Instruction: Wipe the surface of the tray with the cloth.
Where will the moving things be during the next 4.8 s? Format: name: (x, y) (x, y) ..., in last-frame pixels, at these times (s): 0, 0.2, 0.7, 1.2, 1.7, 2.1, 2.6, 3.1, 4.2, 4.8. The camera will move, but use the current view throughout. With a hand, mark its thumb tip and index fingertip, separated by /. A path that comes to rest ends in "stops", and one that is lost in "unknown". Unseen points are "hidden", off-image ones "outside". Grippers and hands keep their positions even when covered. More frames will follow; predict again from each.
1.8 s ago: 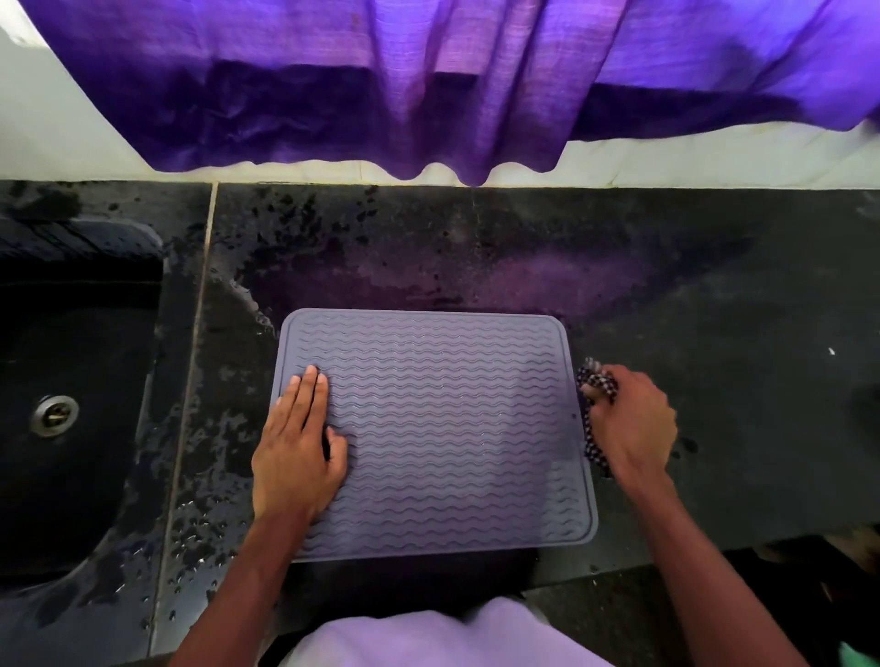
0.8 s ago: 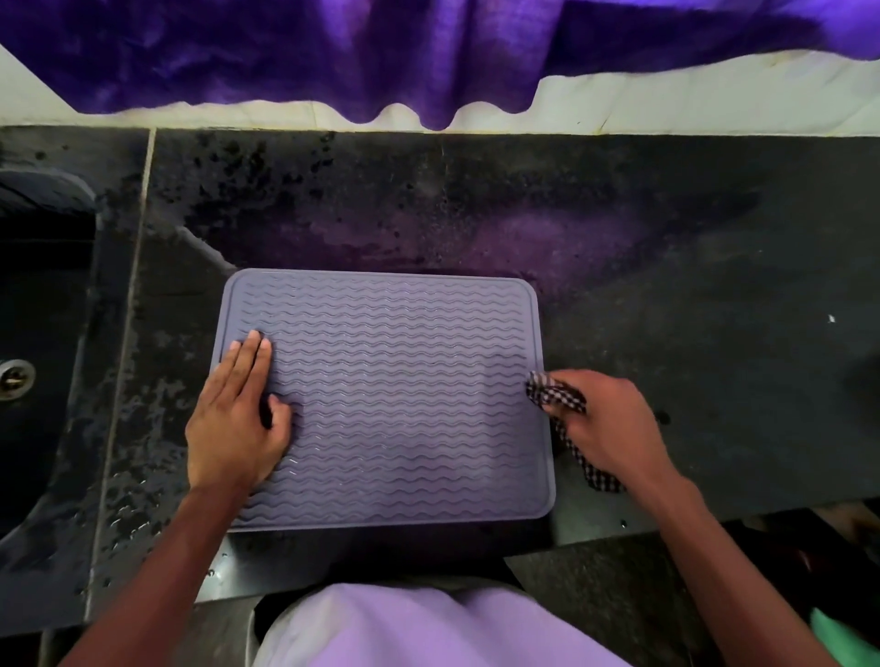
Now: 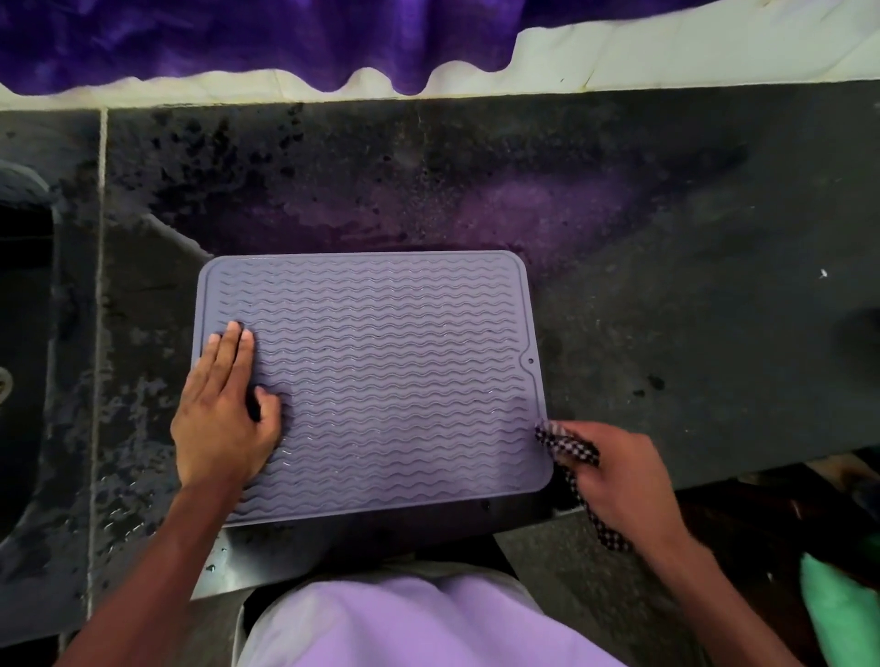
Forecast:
black-and-white checkered cloth: (575, 454) (550, 498) (495, 504) (457, 422) (226, 410) (361, 401) (320, 396) (486, 372) (356, 415) (541, 390)
left hand: (256, 386)/(235, 335) (256, 387)/(236, 335) (255, 386)/(234, 334) (200, 396)/(186, 355) (197, 412)/(168, 357) (210, 410)/(198, 360) (256, 395)/(251, 354) stops
right hand: (562, 462)/(542, 424) (567, 539)/(534, 475) (524, 531)/(483, 484) (445, 414)/(443, 387) (230, 436)/(227, 408) (372, 440)/(364, 392) (337, 431)/(326, 385) (495, 401)/(494, 359) (381, 443)/(353, 406) (556, 415)/(539, 379)

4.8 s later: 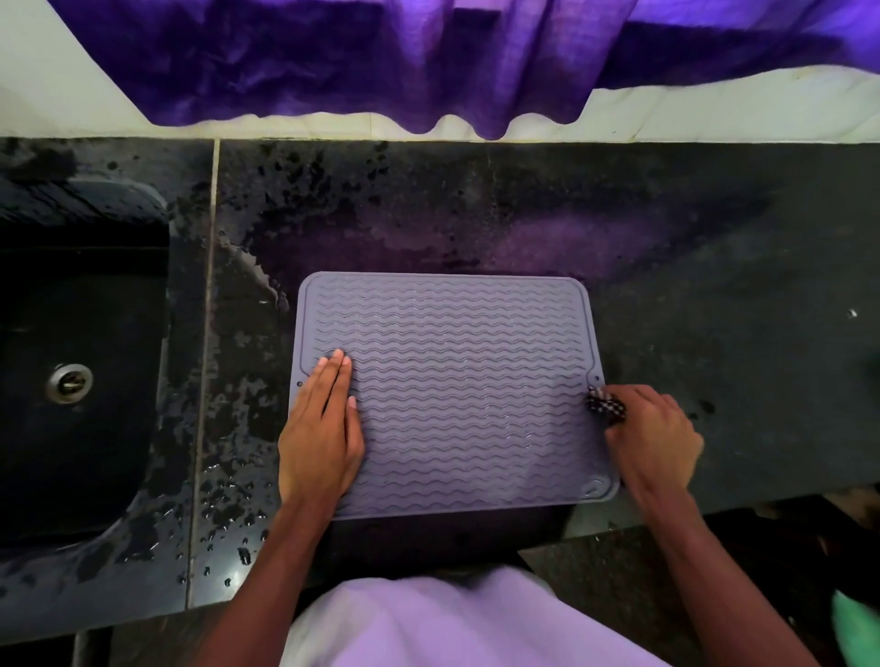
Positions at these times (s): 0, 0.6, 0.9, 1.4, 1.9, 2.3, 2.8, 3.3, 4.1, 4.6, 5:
black-and-white checkered cloth: (606, 407) (604, 440) (620, 504) (604, 442) (623, 445) (602, 441) (625, 431) (600, 494) (290, 417) (304, 537) (294, 445)
left hand: (345, 397)/(337, 360) (351, 398)/(339, 359) (350, 398)/(337, 359) (351, 399)/(338, 360) (350, 401)/(339, 360) (351, 401)/(339, 361) (351, 401)/(339, 361) (349, 399)/(339, 359) (374, 331)/(387, 288) (376, 331)/(389, 286) (372, 323)/(388, 285)
right hand: (622, 431)/(605, 397) (623, 469)/(599, 424) (616, 516)/(593, 486) (622, 467)/(591, 420) (607, 440)/(602, 428) (621, 467)/(594, 421) (609, 427)/(601, 412) (594, 524)/(578, 477) (315, 435)/(286, 405) (315, 548)/(291, 526) (329, 466)/(289, 438)

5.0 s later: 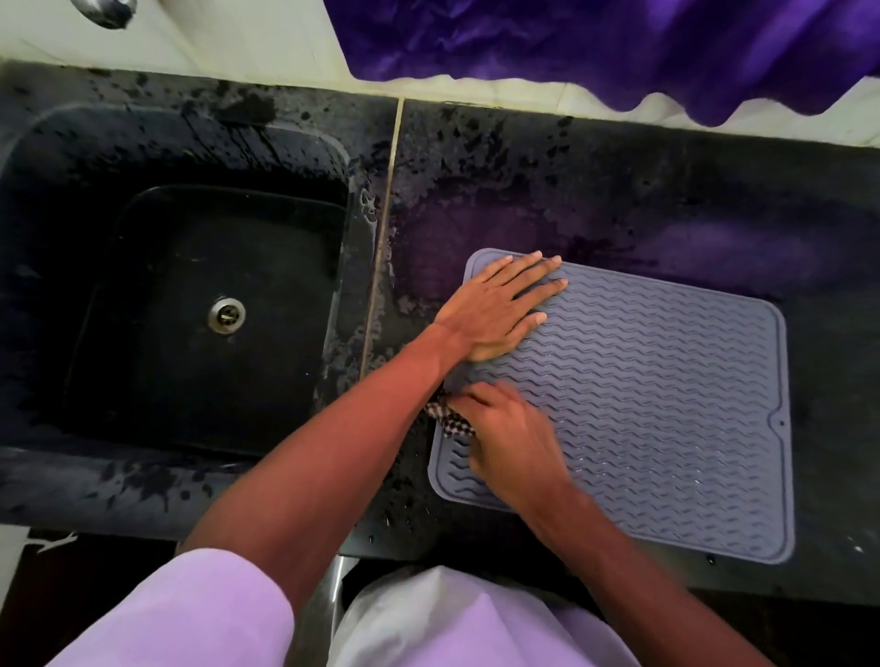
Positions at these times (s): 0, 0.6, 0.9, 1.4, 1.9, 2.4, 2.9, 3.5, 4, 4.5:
black-and-white checkered cloth: (451, 421) (479, 523) (512, 534) (776, 555) (534, 483) (711, 515) (524, 430) (689, 458) (489, 423) (683, 460)
left hand: (542, 310)/(559, 272) (532, 345)/(526, 304) (532, 362)/(526, 314) (522, 356)/(517, 319) (502, 379)/(499, 340) (498, 375)/(495, 338) (520, 409)/(506, 359) (559, 329)/(565, 283) (555, 330)/(577, 283) (556, 328)/(577, 281)
right hand: (483, 450)/(447, 413) (511, 545)/(464, 507) (549, 555)/(506, 516) (797, 604)/(770, 541) (549, 510)/(516, 477) (730, 577)/(713, 499) (512, 469)/(511, 429) (695, 491)/(687, 420) (508, 447)/(491, 413) (690, 493)/(685, 434)

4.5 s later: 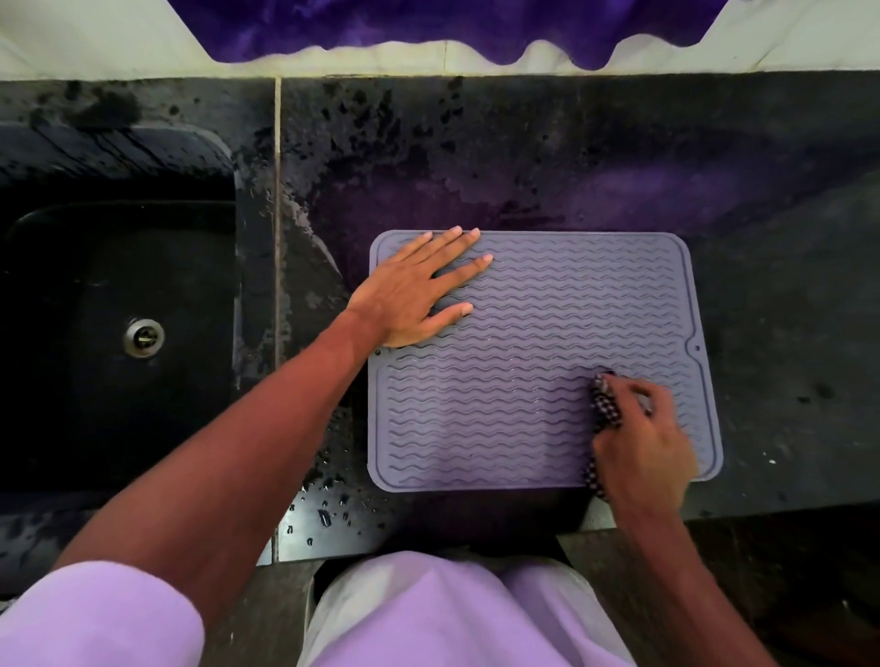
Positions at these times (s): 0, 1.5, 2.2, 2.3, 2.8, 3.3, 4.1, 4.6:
black-and-white checkered cloth: (604, 410) (649, 388) (594, 387) (649, 387) (499, 383) (600, 377) (417, 400) (613, 386)
right hand: (613, 440)/(603, 385) (649, 375)/(653, 345) (602, 414)/(592, 371) (653, 407)/(648, 365) (507, 402)/(495, 358) (609, 406)/(602, 362) (428, 435)/(426, 392) (622, 415)/(619, 373)

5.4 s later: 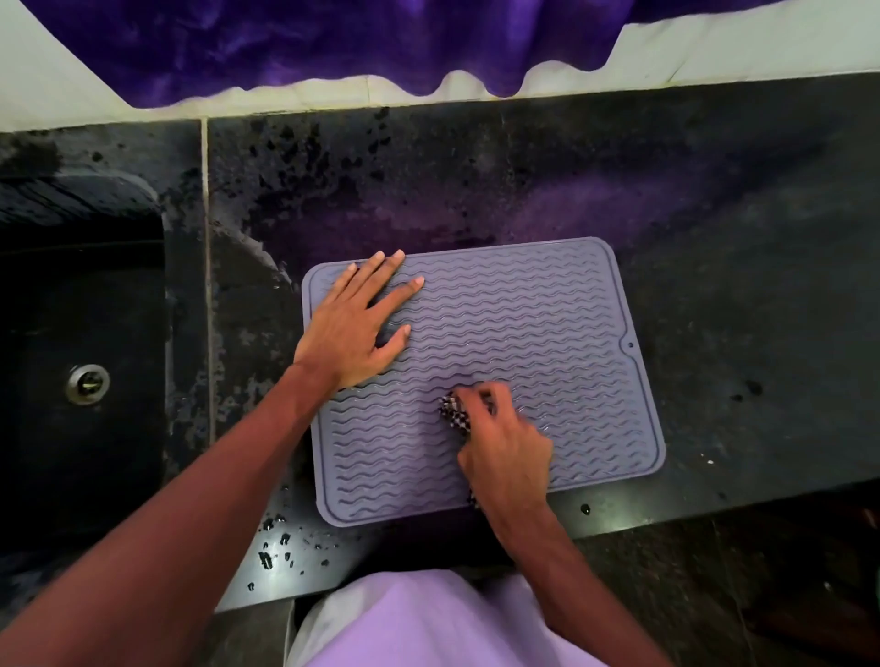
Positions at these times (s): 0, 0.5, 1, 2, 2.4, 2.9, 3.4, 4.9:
black-and-white checkered cloth: (457, 413) (632, 388) (420, 422) (616, 396) (475, 422) (613, 383) (536, 400) (658, 423)
left hand: (405, 323)/(414, 274) (405, 321)/(413, 271) (406, 322)/(414, 272) (406, 320)/(412, 271) (406, 320)/(412, 270) (404, 319)/(411, 270) (408, 319)/(414, 270) (608, 333)/(630, 306)
right hand: (473, 451)/(460, 409) (644, 407)/(636, 366) (434, 445)/(419, 401) (624, 409)/(619, 363) (493, 450)/(473, 405) (621, 402)/(615, 359) (541, 412)/(533, 366) (684, 446)/(651, 414)

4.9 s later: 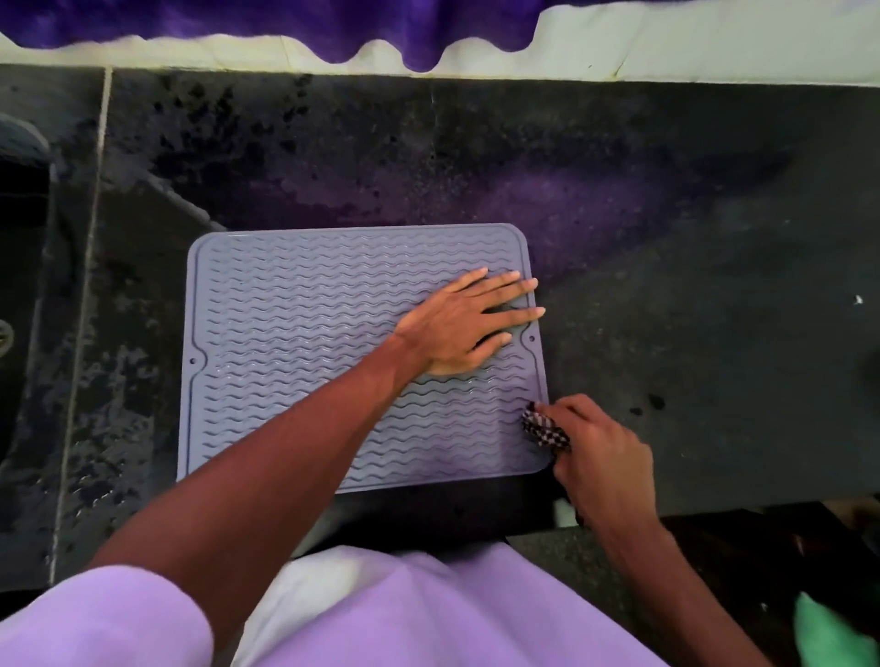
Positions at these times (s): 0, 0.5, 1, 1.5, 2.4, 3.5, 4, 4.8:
black-and-white checkered cloth: (545, 429) (572, 426) (527, 501) (447, 506) (242, 436) (393, 388) (332, 391) (401, 374)
left hand: (507, 332)/(537, 306) (507, 333)/(537, 305) (506, 334)/(535, 304) (487, 328)/(511, 300) (278, 287)/(290, 240) (273, 283)/(290, 238) (290, 281)/(293, 240) (293, 280)/(293, 239)
right hand: (566, 455)/(538, 419) (557, 421)/(553, 402) (525, 501)/(525, 464) (417, 468)/(415, 473) (216, 410)/(247, 386) (390, 382)/(404, 353) (327, 389)/(344, 362) (392, 366)/(411, 333)

